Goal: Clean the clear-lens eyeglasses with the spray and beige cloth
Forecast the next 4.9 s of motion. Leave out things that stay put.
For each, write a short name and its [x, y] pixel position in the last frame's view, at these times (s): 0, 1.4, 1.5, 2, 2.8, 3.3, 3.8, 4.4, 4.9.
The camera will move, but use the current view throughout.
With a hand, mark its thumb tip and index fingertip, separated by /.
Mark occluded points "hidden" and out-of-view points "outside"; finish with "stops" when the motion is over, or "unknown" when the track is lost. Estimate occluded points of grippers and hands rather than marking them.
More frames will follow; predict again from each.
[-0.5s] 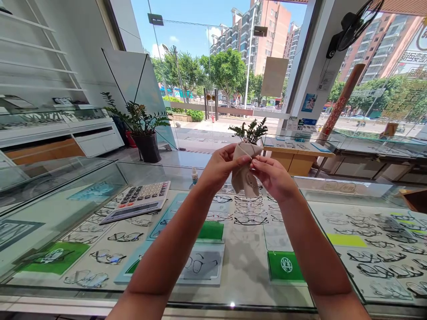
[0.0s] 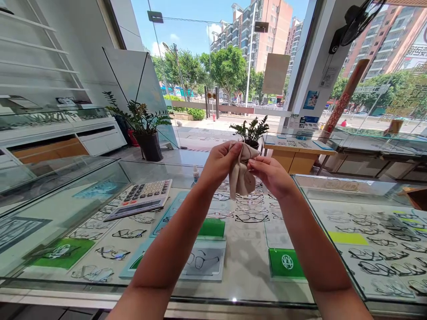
beige cleaning cloth: [242, 171] [259, 166] [263, 166] [245, 155] [250, 178] [253, 174] [249, 172] [254, 169] [254, 169]
clear-lens eyeglasses: [248, 161] [271, 157] [274, 157] [267, 156] [257, 152] [262, 154] stops
left hand: [245, 144]/[246, 155] [256, 160]/[256, 165] [257, 166]/[255, 171] [232, 147]/[236, 145] [255, 161]/[247, 166] [261, 161]/[255, 158] [260, 164]/[259, 166] [268, 167]/[265, 164] [270, 171]/[263, 164]
right hand: [246, 161]/[247, 164] [276, 143]/[276, 147] [280, 141]/[279, 145] [276, 142]/[276, 147] [258, 150]/[257, 155] [263, 146]/[261, 154] stops

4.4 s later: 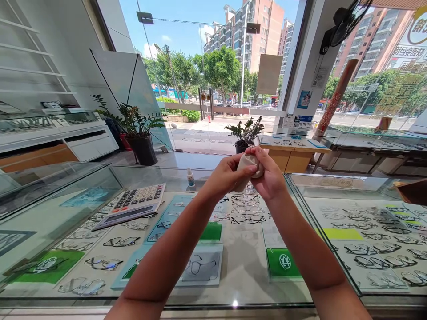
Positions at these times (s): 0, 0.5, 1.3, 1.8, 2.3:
beige cleaning cloth: [246, 171] [246, 171] [244, 165] [248, 171] [238, 165]
clear-lens eyeglasses: [254, 158] [252, 157] [253, 159] [252, 163] [243, 162]
left hand: [259, 168]/[257, 165] [261, 172]/[255, 165] [259, 161]/[255, 158] [247, 154]/[248, 169] [236, 146]/[239, 159]
right hand: [257, 148]/[253, 153] [255, 149]/[252, 154] [255, 149]/[252, 155] [260, 146]/[257, 152] [242, 162]/[247, 170]

